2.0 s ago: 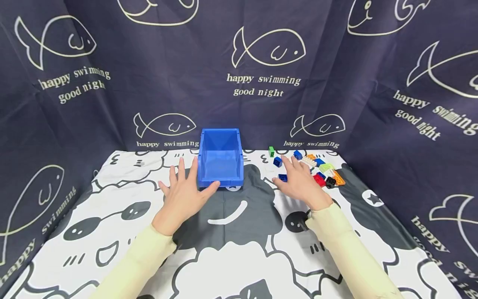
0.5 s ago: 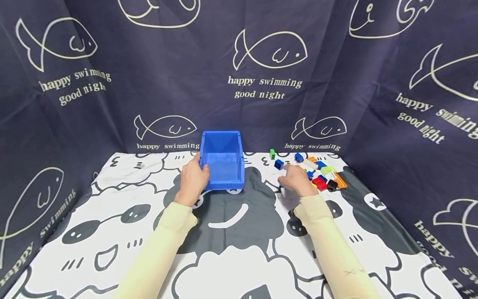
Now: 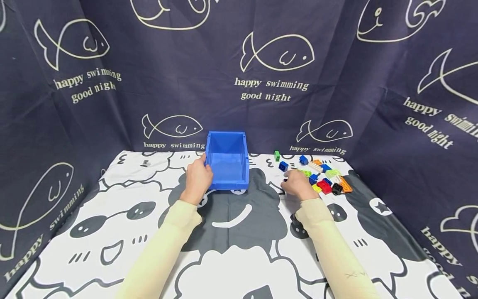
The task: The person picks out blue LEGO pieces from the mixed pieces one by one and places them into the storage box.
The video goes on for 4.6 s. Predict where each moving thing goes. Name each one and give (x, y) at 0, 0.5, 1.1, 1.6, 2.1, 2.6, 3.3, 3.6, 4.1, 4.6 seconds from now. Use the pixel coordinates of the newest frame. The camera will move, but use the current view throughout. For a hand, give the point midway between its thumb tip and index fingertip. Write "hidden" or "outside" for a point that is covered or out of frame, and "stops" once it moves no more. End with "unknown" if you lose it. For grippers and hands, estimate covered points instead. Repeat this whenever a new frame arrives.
small dark blue LEGO brick: (285, 180) (283, 181) (283, 179) (282, 175) (280, 165) (270, 155) (249, 145) (242, 143) (233, 141) (224, 146)
right hand: (290, 181) (287, 184) (286, 181) (286, 176) (283, 166) (272, 156) (248, 145) (241, 142) (233, 142) (225, 147)

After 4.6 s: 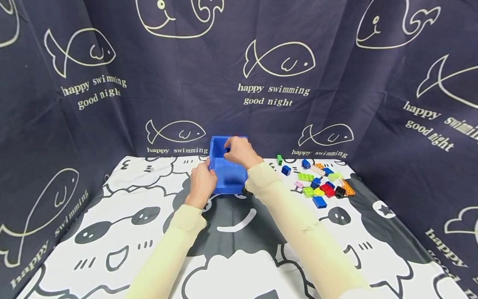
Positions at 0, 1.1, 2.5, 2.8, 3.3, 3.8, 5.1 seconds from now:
small dark blue LEGO brick: (229, 149) hidden (228, 176) stops
right hand: (229, 151) (229, 166) (238, 141) (252, 136) (270, 136) (280, 149) (287, 168)

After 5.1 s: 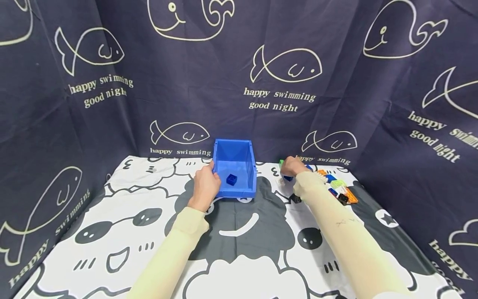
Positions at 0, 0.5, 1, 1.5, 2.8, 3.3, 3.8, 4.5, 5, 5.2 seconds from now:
square blue LEGO brick: (288, 177) (288, 178) (288, 179) (288, 179) (283, 166) (281, 159) (272, 156) (255, 155) (240, 160) (236, 163)
right hand: (291, 173) (291, 174) (293, 173) (293, 175) (289, 166) (285, 160) (276, 154) (257, 153) (242, 158) (238, 161)

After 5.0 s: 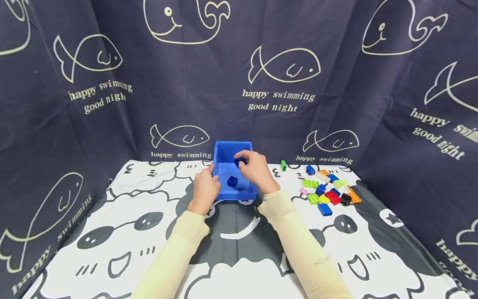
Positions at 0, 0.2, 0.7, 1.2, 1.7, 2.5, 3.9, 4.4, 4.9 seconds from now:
square blue LEGO brick: (240, 162) (235, 165) (232, 169) (230, 173) (229, 177) (226, 184) stops
right hand: (241, 160) (238, 162) (234, 168) (233, 173) (232, 176) (233, 171) (297, 174) (315, 181) (327, 198)

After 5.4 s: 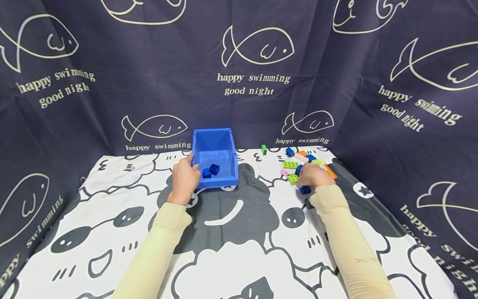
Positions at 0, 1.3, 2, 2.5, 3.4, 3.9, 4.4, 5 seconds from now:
rectangular blue LEGO brick: (305, 189) (307, 190) (303, 177) (295, 161) (281, 158) (261, 152) (240, 147) (222, 145)
right hand: (307, 186) (308, 188) (306, 174) (298, 162) (282, 158) (262, 152) (240, 147) (222, 146)

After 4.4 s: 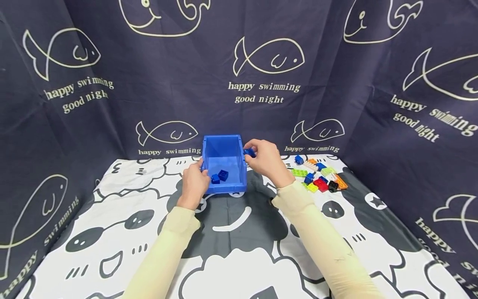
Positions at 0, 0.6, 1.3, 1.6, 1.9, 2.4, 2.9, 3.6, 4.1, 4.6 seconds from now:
rectangular blue LEGO brick: (249, 153) (232, 151) (219, 164) hidden hidden hidden (223, 180) stops
right hand: (250, 153) (231, 152) (222, 166) (223, 172) (222, 173) (221, 172) (223, 159) (238, 144) (267, 148) (285, 154)

